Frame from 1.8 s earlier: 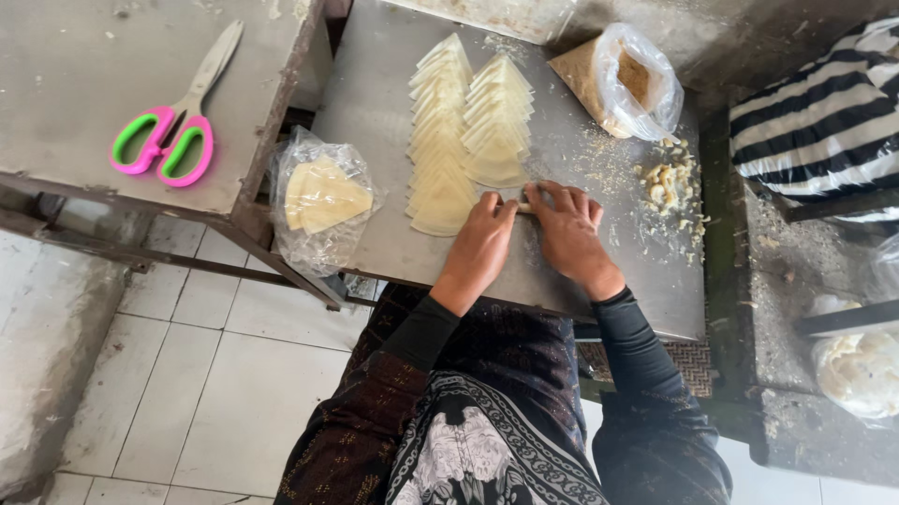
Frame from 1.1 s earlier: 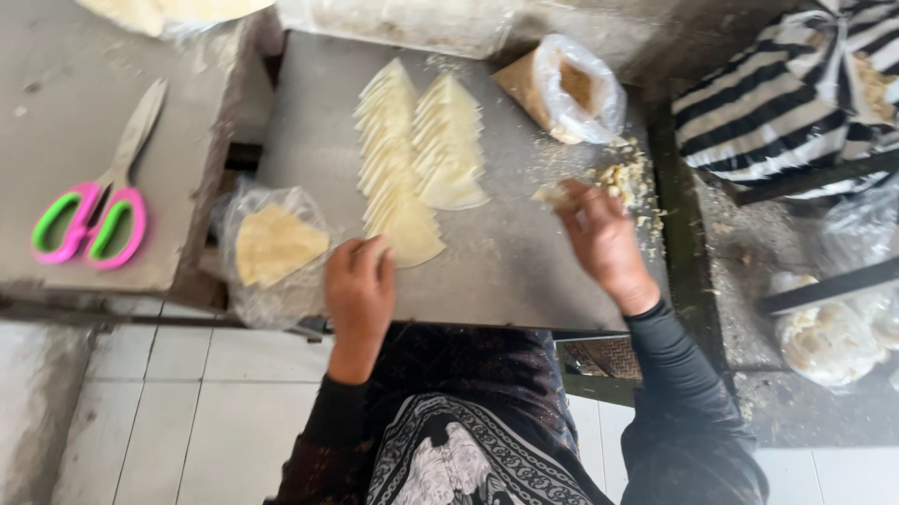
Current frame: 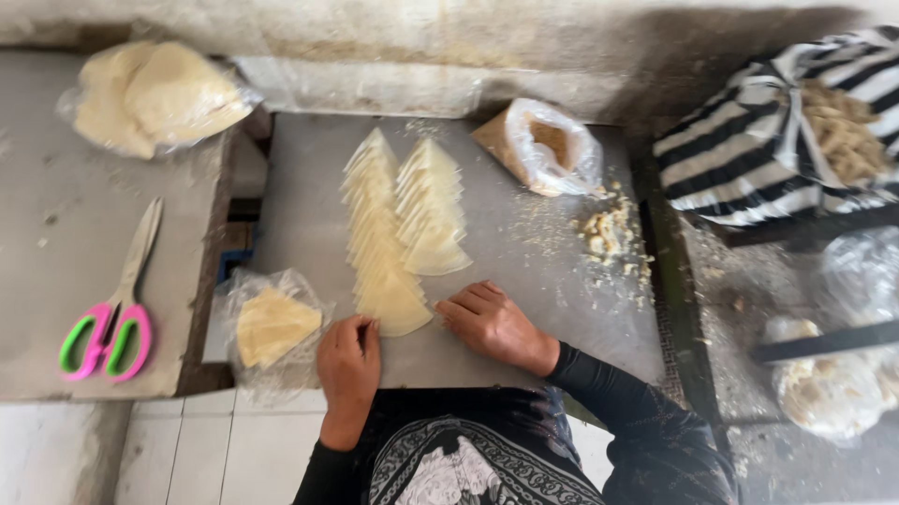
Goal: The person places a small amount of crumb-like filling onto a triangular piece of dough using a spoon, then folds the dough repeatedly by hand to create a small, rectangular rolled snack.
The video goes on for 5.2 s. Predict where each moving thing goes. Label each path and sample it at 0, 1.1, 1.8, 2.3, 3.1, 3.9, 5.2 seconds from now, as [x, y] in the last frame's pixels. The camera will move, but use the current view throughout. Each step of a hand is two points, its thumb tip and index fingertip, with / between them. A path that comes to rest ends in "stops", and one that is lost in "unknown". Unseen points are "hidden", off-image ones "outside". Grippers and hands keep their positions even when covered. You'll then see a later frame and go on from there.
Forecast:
triangular dough wrapper: [399, 307] [477, 243] [465, 298] [460, 295] [460, 299] stops
white plastic spoon: hidden hidden [560, 190] [561, 181] [558, 165] [484, 292] [553, 197]
left hand: [376, 324]/[365, 319] [408, 299]/[409, 289] [438, 300]/[431, 292] [437, 300]/[428, 294] [438, 312]/[431, 306] stops
right hand: [451, 324]/[439, 303] [485, 268]/[483, 262] [559, 195]/[564, 194] [567, 191]/[573, 178] [589, 181]/[588, 177] [531, 295]/[526, 291] [558, 208]/[563, 193]

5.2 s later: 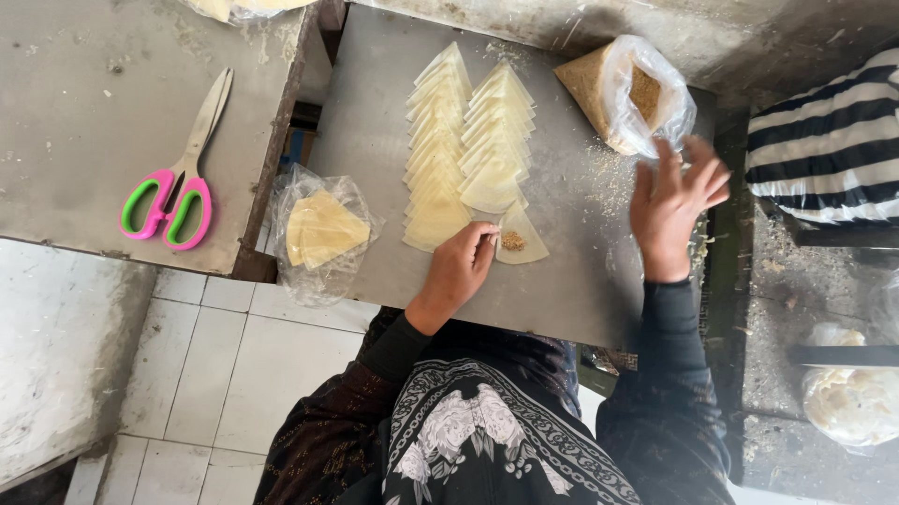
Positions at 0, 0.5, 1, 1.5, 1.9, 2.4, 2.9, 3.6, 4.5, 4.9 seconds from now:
triangular dough wrapper: [518, 238] [517, 237] [508, 226] [508, 226] [509, 225] [512, 226] [509, 228] [509, 224] [507, 220] [514, 217]
left hand: [495, 238]/[493, 230] [498, 247]/[497, 238] [498, 250]/[499, 239] [501, 262]/[502, 241] [505, 256]/[502, 241] [503, 227]/[499, 218] [503, 238]/[499, 228] [500, 231]/[499, 225] [494, 220]/[497, 215] [494, 226]/[501, 217]
right hand: [649, 157]/[660, 141] [544, 259]/[544, 239] [519, 252]/[517, 238] [520, 264]/[512, 241] [525, 256]/[514, 240] [519, 234]/[520, 214] [514, 239]/[513, 227] [515, 234]/[514, 225] [516, 228]/[515, 217] [519, 227]/[519, 209]

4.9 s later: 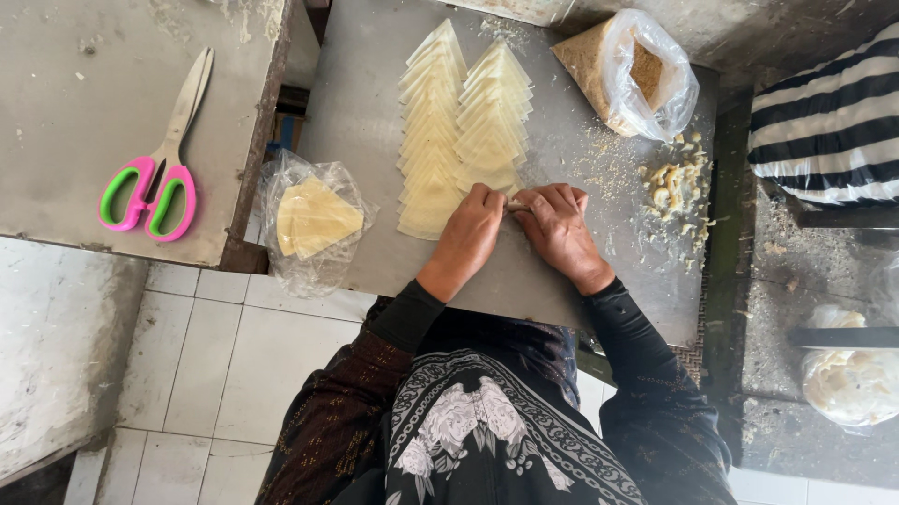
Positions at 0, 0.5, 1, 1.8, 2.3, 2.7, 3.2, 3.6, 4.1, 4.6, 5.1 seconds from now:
triangular dough wrapper: [513, 205] [513, 225] [506, 205] [682, 221] hidden hidden hidden hidden hidden hidden hidden
triangular dough wrapper: [427, 210] [427, 210] [427, 210] [427, 210] [427, 210] [427, 210] [428, 214] [584, 147] [537, 206] [541, 217] [544, 211]
white plastic spoon: hidden hidden hidden hidden hidden hidden hidden hidden hidden [661, 110] [647, 94]
left hand: [492, 214]/[499, 205] [498, 234]/[499, 229] [489, 227]/[498, 207] [450, 221]/[441, 202] [418, 219]/[405, 207] [404, 214]/[395, 196] [401, 213]/[395, 194] [408, 212]/[403, 198] [516, 203]/[511, 194] [520, 215]/[512, 197] [523, 211]/[516, 197]
right hand: [518, 215]/[518, 197] [528, 246]/[518, 224] [532, 228]/[511, 191] [682, 198]/[675, 200] [893, 135]/[894, 122] [447, 258]/[445, 229] [446, 221]/[446, 212] [594, 153]/[596, 148] [527, 236]/[526, 216] [672, 116]/[678, 109] [656, 112]/[664, 100]

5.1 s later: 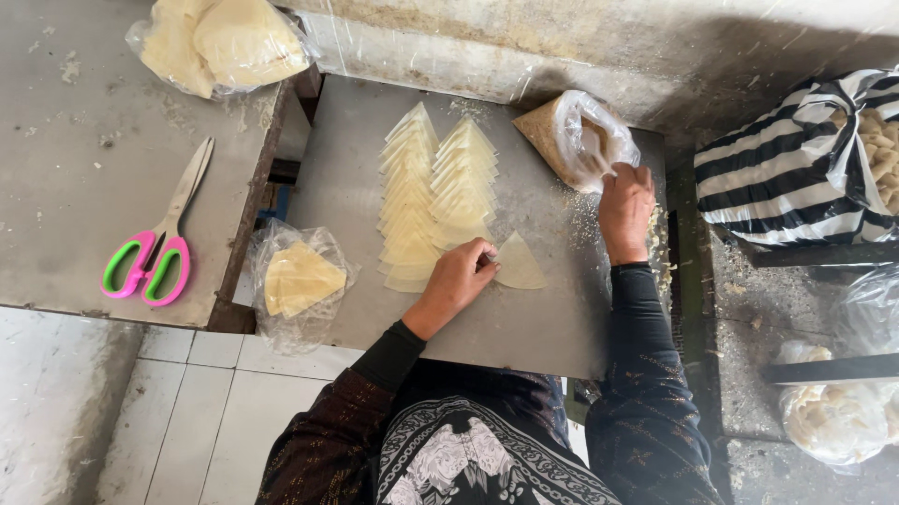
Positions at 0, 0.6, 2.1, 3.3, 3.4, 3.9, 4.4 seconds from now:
triangular dough wrapper: [517, 265] [518, 265] [513, 282] [497, 289] stops
white plastic spoon: [601, 160] [595, 142] [624, 172] [518, 294] [519, 293] [527, 272] [611, 171]
left hand: [498, 266]/[491, 254] [499, 264]/[492, 253] [491, 292]/[485, 280] [470, 295]/[469, 285] stops
right hand: [611, 175]/[617, 165] [630, 146]/[622, 140] [650, 188]/[646, 188] [559, 301]/[556, 295] [560, 300]/[557, 294] [577, 279]/[570, 275] [647, 180]/[644, 182]

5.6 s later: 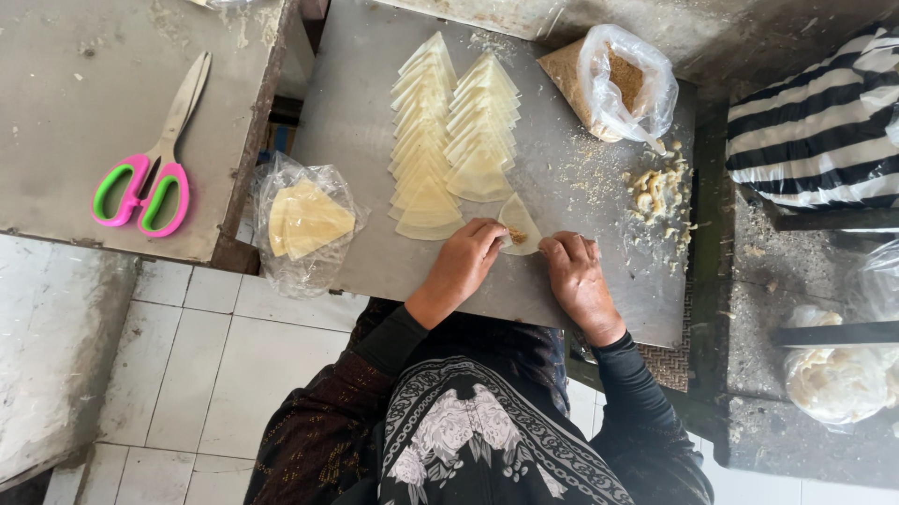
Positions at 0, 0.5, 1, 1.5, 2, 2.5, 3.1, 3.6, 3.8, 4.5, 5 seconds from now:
triangular dough wrapper: [517, 229] [513, 225] [514, 226] [513, 225] [514, 222] [512, 222] [515, 225] [509, 222] [509, 221] [511, 214] [513, 210]
left hand: [501, 244]/[503, 231] [498, 247]/[504, 232] [500, 253]/[507, 235] [505, 254]/[507, 237] [503, 241]/[505, 235] [505, 224]/[501, 215] [500, 231]/[499, 224] [504, 229]/[500, 221] [506, 224]/[499, 219] [503, 215]/[501, 210] [507, 211]/[503, 206]
right hand: [548, 255]/[543, 242] [528, 247]/[528, 224] [518, 262]/[515, 244] [521, 260]/[518, 240] [526, 237]/[521, 227] [520, 238]/[518, 224] [516, 241]/[516, 224] [519, 231]/[518, 215] [519, 234]/[518, 216] [521, 224]/[521, 211] [524, 220]/[524, 206]

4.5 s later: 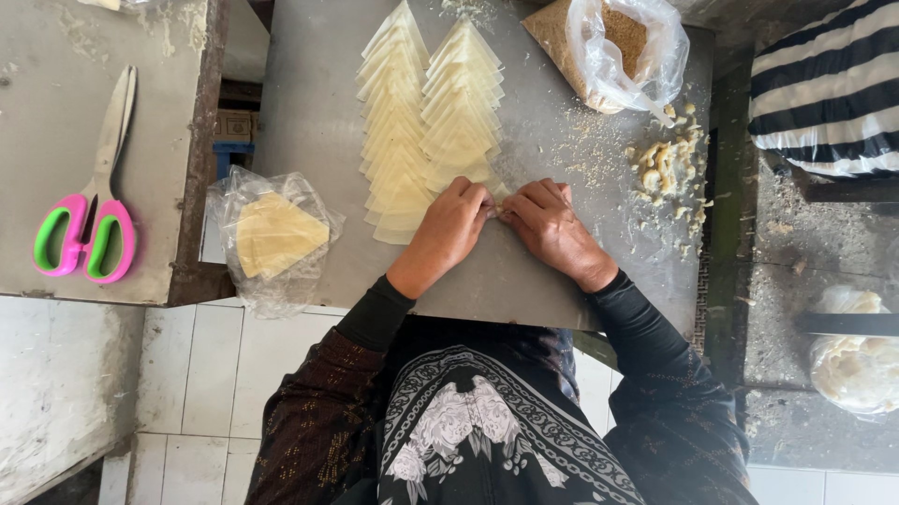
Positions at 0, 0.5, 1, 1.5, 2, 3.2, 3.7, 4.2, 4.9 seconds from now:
triangular dough wrapper: [496, 209] [498, 205] [497, 203] [495, 199] [499, 200] [520, 221] [546, 223] hidden hidden
left hand: [488, 210]/[485, 205] [492, 206]/[486, 201] [492, 203]/[486, 199] [488, 203]/[485, 197] [493, 205]/[490, 199] [505, 222]/[501, 213] [491, 232]/[487, 216] [376, 208]/[363, 206] [370, 206]/[364, 203]
right hand: [507, 220]/[505, 206] [510, 216]/[509, 202] [509, 214]/[507, 199] [508, 206]/[507, 190] [521, 220]/[505, 189] [539, 214]/[531, 195] [565, 239]/[574, 236] outside [448, 217]/[448, 196]

